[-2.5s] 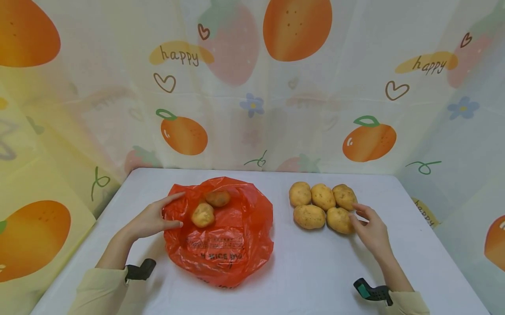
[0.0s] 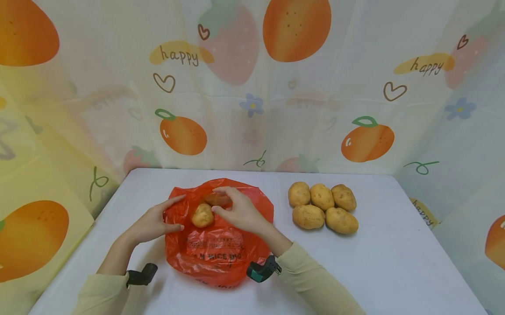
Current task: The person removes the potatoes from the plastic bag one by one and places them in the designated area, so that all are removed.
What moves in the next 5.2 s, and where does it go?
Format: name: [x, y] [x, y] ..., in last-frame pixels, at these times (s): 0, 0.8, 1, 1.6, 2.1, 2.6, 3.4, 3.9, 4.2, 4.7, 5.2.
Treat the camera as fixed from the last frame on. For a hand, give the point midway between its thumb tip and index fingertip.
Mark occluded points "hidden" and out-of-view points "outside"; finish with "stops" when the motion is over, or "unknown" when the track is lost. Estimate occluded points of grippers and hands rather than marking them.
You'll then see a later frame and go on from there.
yellow potato: [202, 215] [203, 216] [203, 216] [203, 215] [202, 215] [202, 215] [203, 215] [205, 214] [207, 216] [212, 212] [219, 210]
right hand: [209, 201] [202, 206] [202, 208] [201, 211] [196, 212] [196, 212] [200, 212] [203, 212] [205, 212] [210, 210] [218, 208]

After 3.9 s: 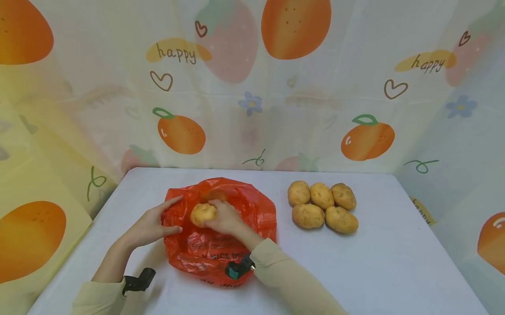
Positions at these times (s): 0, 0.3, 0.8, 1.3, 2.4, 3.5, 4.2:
yellow potato: [204, 214] [206, 216] [211, 212] [218, 210] [268, 213] [315, 235] [315, 243]
right hand: [201, 212] [203, 212] [209, 210] [217, 208] [269, 214] [313, 235] [314, 242]

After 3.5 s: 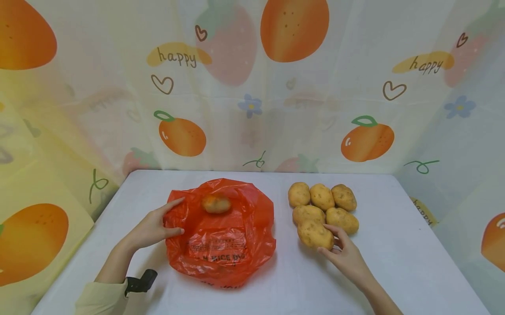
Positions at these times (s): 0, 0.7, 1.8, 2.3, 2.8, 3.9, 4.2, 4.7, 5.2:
right hand: [314, 236] [315, 243] [313, 240] [317, 239] [314, 230] [256, 213] [241, 206] [221, 199] [216, 196]

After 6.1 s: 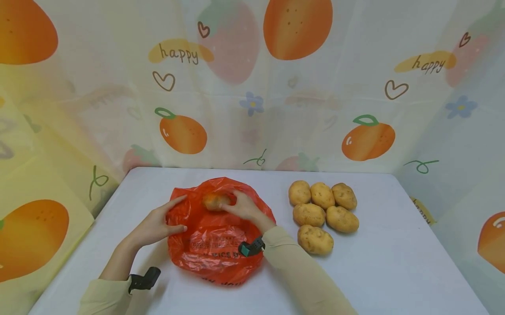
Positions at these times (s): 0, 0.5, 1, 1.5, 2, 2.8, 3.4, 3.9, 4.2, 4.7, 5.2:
oblong yellow potato: [216, 201] [218, 201] [217, 201] [217, 201] [217, 202] [218, 208] [222, 207] [228, 205] [235, 206] [255, 209] [277, 213]
right hand: [218, 196] [218, 198] [218, 198] [217, 197] [218, 198] [217, 203] [221, 204] [228, 202] [235, 204] [256, 208] [278, 213]

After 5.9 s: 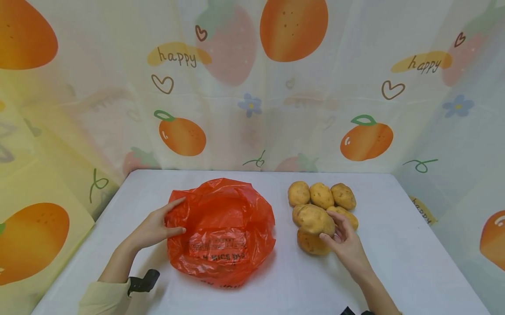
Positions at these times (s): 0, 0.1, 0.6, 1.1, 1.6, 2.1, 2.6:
oblong yellow potato: [316, 220] [322, 221] [345, 229] [352, 238] [353, 244] stops
right hand: [318, 222] [324, 223] [346, 229] [353, 236] [355, 243] stops

